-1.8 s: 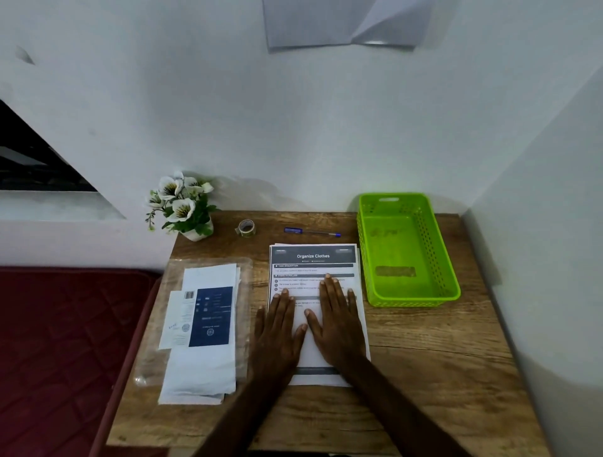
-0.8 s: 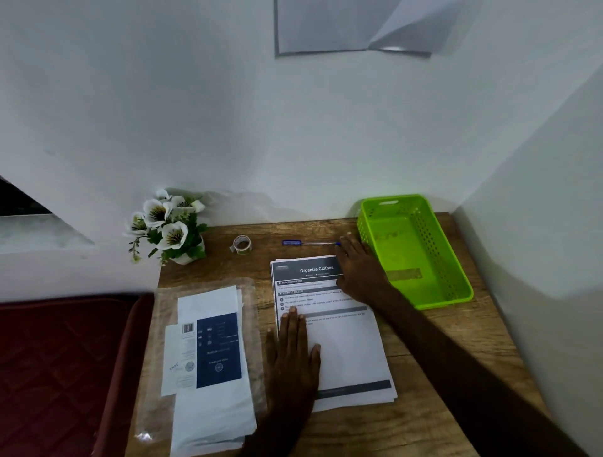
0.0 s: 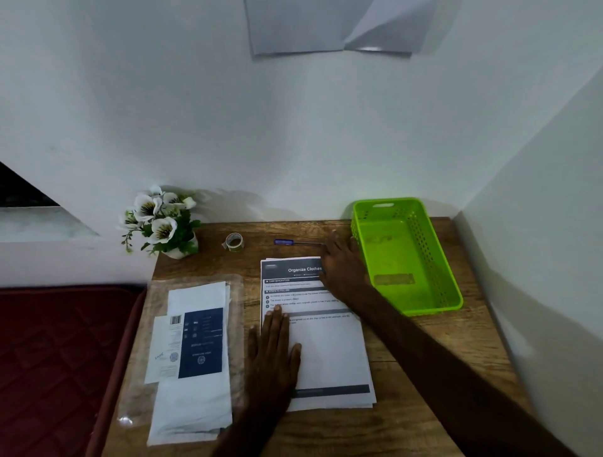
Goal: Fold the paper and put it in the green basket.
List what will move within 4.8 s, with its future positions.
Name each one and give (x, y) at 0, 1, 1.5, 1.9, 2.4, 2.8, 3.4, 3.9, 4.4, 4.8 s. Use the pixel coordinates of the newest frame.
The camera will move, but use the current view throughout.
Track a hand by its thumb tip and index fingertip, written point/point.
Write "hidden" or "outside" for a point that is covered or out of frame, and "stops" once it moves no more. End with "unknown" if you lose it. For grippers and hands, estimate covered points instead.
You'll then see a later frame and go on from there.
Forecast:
printed paper sheet titled Organize Clothes: (316, 330) (311, 342) stops
left hand: (297, 345)/(285, 316) (300, 332)/(288, 303) (295, 326)/(283, 299) (292, 322)/(281, 296) (291, 322)/(281, 295) (305, 396)/(308, 377) (304, 409)/(308, 384) (311, 379)/(308, 348) (304, 350)/(303, 324) (303, 353)/(299, 339)
right hand: (329, 273)/(331, 258) (326, 323)/(325, 311) (296, 320)/(293, 298) (308, 316)/(306, 294) (326, 310)/(331, 290) (303, 314)/(309, 278) (308, 319)/(310, 283) (307, 308)/(303, 287) (304, 294)/(300, 284) (310, 309)/(304, 302)

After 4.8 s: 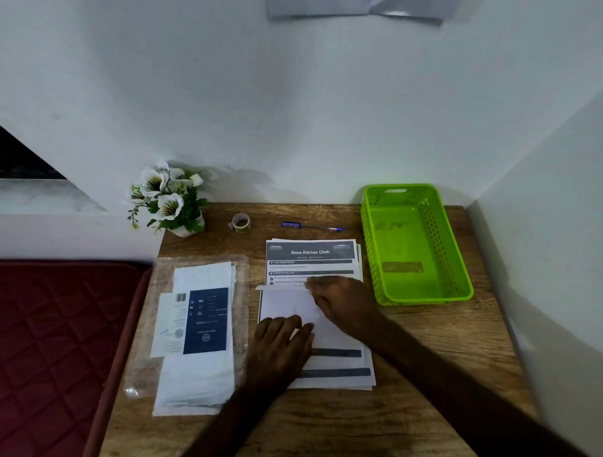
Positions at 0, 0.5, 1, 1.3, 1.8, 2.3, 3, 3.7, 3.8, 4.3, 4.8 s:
printed paper sheet titled Organize Clothes: (314, 323) (309, 314) (309, 315) (306, 314) (311, 314) (310, 318) (304, 294) stops
left hand: (307, 336)/(304, 322) (291, 310)/(284, 282) (292, 316)/(284, 288) (292, 318)/(284, 289) (291, 316)/(281, 287) (287, 310)/(275, 282) (290, 302)/(282, 276) (291, 315)/(284, 289) stops
right hand: (316, 293)/(310, 285) (320, 317)/(307, 297) (302, 308)/(297, 285) (307, 306)/(305, 282) (306, 308)/(315, 277) (305, 317)/(309, 281) (314, 297)/(308, 282) (300, 307)/(298, 280) (293, 305)/(291, 281) (317, 301)/(333, 275) (321, 300)/(335, 274)

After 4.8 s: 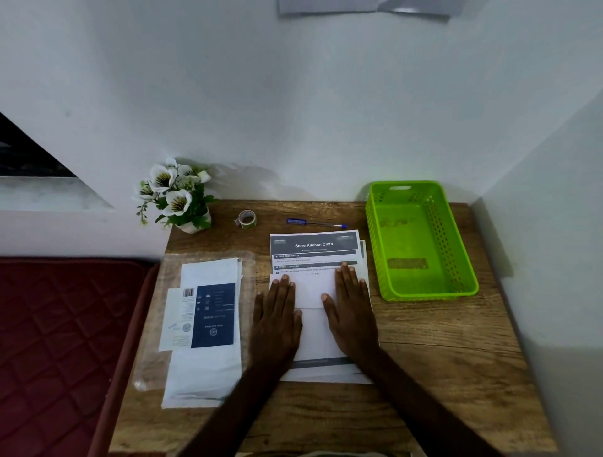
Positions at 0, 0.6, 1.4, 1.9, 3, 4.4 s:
white envelope: (204, 332) (204, 332) (205, 333) (205, 332) (191, 335) (219, 293)
left hand: (298, 311)/(290, 284) (205, 295)/(201, 275) (190, 293)/(188, 273) (189, 289)/(186, 269) (184, 287)/(180, 265) (175, 264)/(184, 282)
right hand: (327, 295)/(340, 269) (237, 385)/(235, 371) (230, 390)/(230, 376) (226, 395)/(230, 383) (223, 379)/(217, 365) (263, 300)/(257, 292)

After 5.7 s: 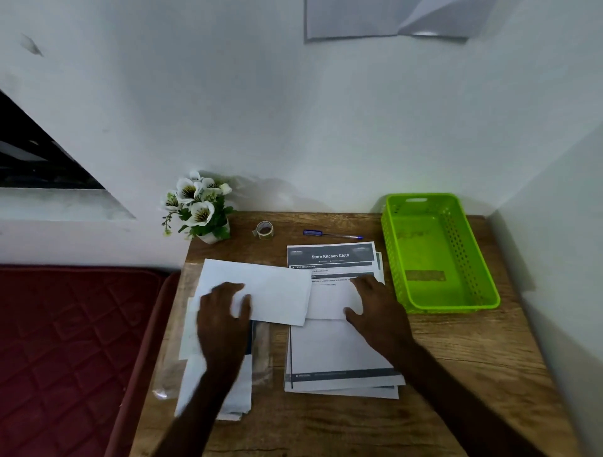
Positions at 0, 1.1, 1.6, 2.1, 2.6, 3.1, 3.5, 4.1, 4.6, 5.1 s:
printed paper sheet titled Organize Clothes: (334, 301) (342, 306) (375, 285) (348, 313) (346, 314) (341, 304) (338, 295) (323, 307) (323, 313) (310, 304)
left hand: (246, 296)/(240, 287) (311, 310)/(281, 282) (309, 313)/(286, 282) (306, 322)/(284, 292) (295, 327)/(280, 289) (300, 324)/(280, 290) (305, 328)/(280, 288) (306, 326)/(283, 286) (305, 325)/(278, 282) (306, 325)/(277, 282)
right hand: (346, 311)/(354, 282) (349, 303)/(355, 290) (392, 279)/(385, 275) (367, 300)/(366, 305) (371, 297)/(374, 304) (366, 281)/(371, 286) (366, 272)/(372, 279) (345, 295)/(343, 301) (361, 319)/(362, 319) (323, 301)/(325, 299)

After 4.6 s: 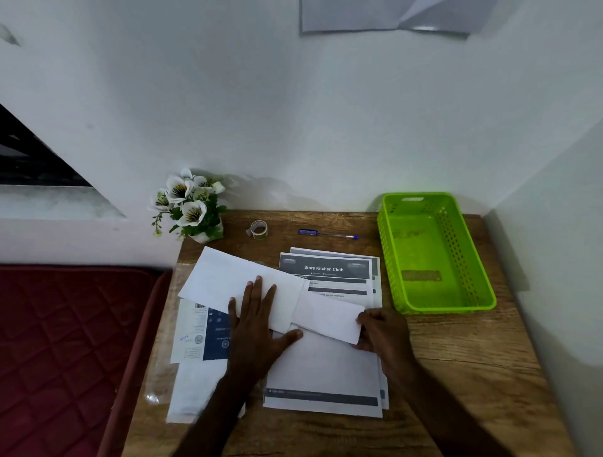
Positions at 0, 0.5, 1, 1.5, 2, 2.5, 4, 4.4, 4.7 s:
printed paper sheet titled Organize Clothes: (318, 314) (306, 305) (300, 307) hidden hidden hidden hidden hidden hidden
white envelope: (243, 289) (243, 290) (243, 289) (233, 299) (234, 299) (260, 299) stops
left hand: (300, 327)/(273, 283) (301, 327)/(272, 282) (301, 327)/(272, 282) (302, 328)/(273, 283) (300, 323)/(279, 284) (317, 312)/(307, 286) (315, 292)/(320, 280) stops
right hand: (357, 320)/(358, 321) (318, 302)/(320, 300) (307, 306)/(308, 307) (304, 301)/(302, 308) (292, 305)/(295, 310) (323, 305)/(324, 314) (313, 315)/(327, 275) (312, 329)/(324, 292) (311, 356)/(321, 315)

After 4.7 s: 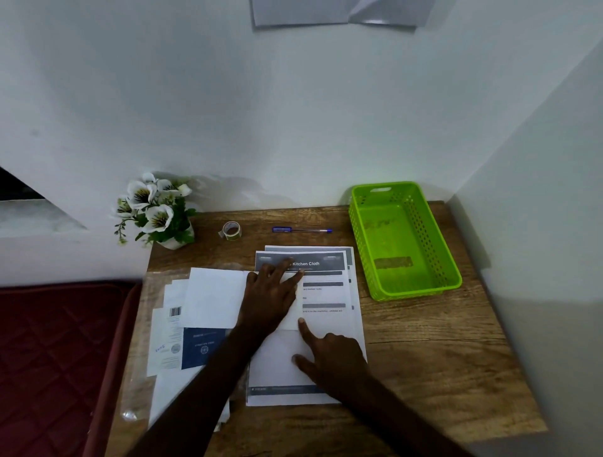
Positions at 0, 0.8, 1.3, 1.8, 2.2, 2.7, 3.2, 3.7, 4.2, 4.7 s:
white envelope: (242, 299) (243, 300) (243, 299) (245, 304) (244, 297) (293, 313) (306, 323) stops
left hand: (293, 291)/(297, 273) (295, 285)/(294, 275) (305, 276)/(299, 270) (306, 277)/(306, 278) (306, 246)/(306, 251) (271, 247)/(272, 251) (272, 262)/(259, 263) (234, 238)/(222, 230) (241, 235)/(234, 227) (251, 232)/(234, 248)
right hand: (293, 351)/(300, 310) (296, 350)/(299, 315) (294, 351)/(298, 316) (305, 292)/(302, 295) (309, 296)/(309, 309) (322, 250)/(320, 259) (316, 271)/(309, 257) (308, 285)/(304, 270) stops

